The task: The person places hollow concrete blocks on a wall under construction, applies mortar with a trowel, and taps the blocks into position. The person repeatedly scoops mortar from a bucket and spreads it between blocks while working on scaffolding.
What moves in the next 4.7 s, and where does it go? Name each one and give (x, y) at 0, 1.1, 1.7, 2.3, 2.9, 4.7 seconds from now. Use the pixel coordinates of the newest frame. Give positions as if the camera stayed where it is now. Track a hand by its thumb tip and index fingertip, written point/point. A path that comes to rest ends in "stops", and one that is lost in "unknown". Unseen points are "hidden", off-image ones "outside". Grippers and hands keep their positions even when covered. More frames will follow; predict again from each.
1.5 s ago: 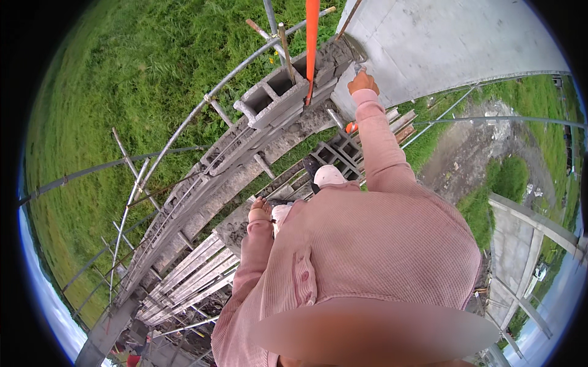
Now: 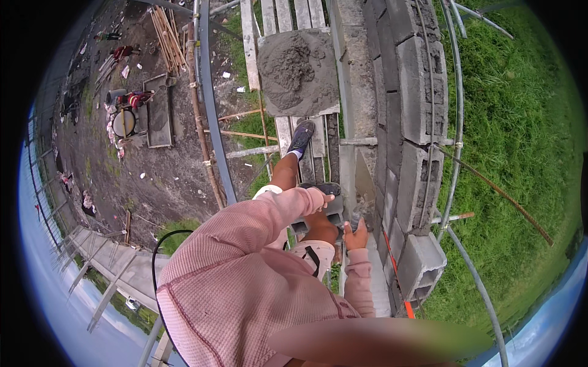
metal trowel with gray handle: (358, 209) (309, 85) (334, 130) (377, 302) (407, 304) (267, 94)
left hand: (334, 198)/(323, 207) (351, 201)/(352, 202) (325, 184)/(324, 190) (302, 127)/(301, 133) (306, 151)/(311, 147) (358, 185)/(359, 188)
right hand: (345, 225)/(359, 218) (308, 99)/(311, 97) (329, 151)/(331, 146) (359, 313)/(363, 310) (399, 307)/(403, 308) (262, 94)/(267, 100)

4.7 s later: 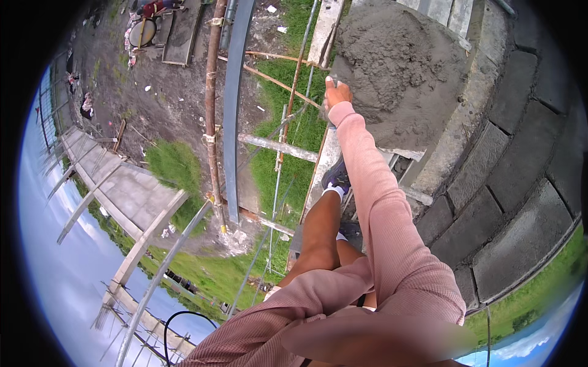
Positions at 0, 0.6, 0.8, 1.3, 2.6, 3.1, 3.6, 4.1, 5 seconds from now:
metal trowel with gray handle: (333, 83) (427, 52) (419, 14) (439, 54) (445, 92) (424, 103) (444, 217) outside outside
left hand: (394, 269)/(393, 267) (397, 269)/(396, 269) (390, 274)/(391, 272) (395, 269)/(396, 266) (399, 270)/(401, 268) (381, 275)/(383, 274) (369, 271)/(367, 270) (342, 237)/(340, 230) (341, 260)/(358, 241)
right hand: (327, 80)/(329, 89) (421, 73)/(428, 71) (431, 27)/(433, 23) (461, 67)/(454, 57) (462, 114)/(461, 105) (418, 119)/(424, 116) (424, 233)/(430, 229) outside outside

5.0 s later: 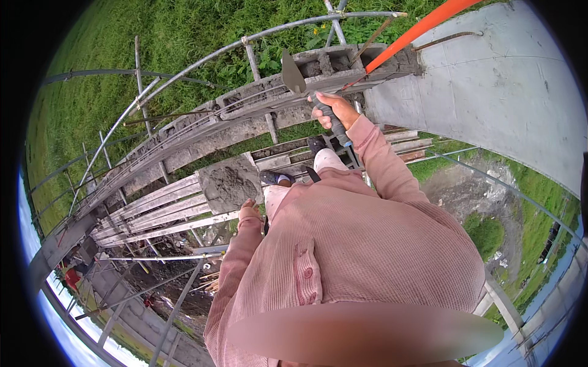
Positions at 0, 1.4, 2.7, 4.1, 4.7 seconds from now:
metal trowel with gray handle: (308, 95) (227, 171) (241, 169) (406, 59) (400, 84)
left hand: (256, 208)/(253, 201) (319, 151)/(321, 150) (292, 175)/(294, 171) (252, 198)/(251, 196) (259, 209)/(254, 203)
right hand: (322, 94)/(314, 100) (235, 167)/(231, 165) (253, 174)/(251, 168) (415, 76)/(408, 62) (393, 101)/(401, 100)

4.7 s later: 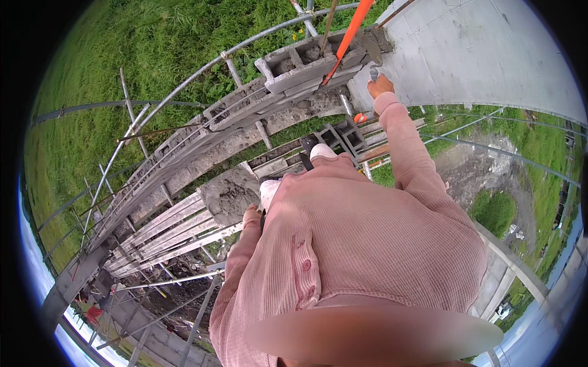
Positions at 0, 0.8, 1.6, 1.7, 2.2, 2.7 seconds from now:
metal trowel with gray handle: (375, 64) (355, 120) (229, 192) (235, 189) (243, 187) (232, 188)
left hand: (261, 213)/(256, 208) (255, 200)/(260, 200) (308, 150)/(311, 148) (306, 149)/(310, 147) (302, 144)/(306, 144) (292, 154)/(295, 148)
right hand: (371, 82)/(379, 79) (352, 138)/(359, 136) (238, 186)/(233, 184) (243, 183)/(238, 183) (250, 184)/(249, 183) (240, 187)/(237, 184)

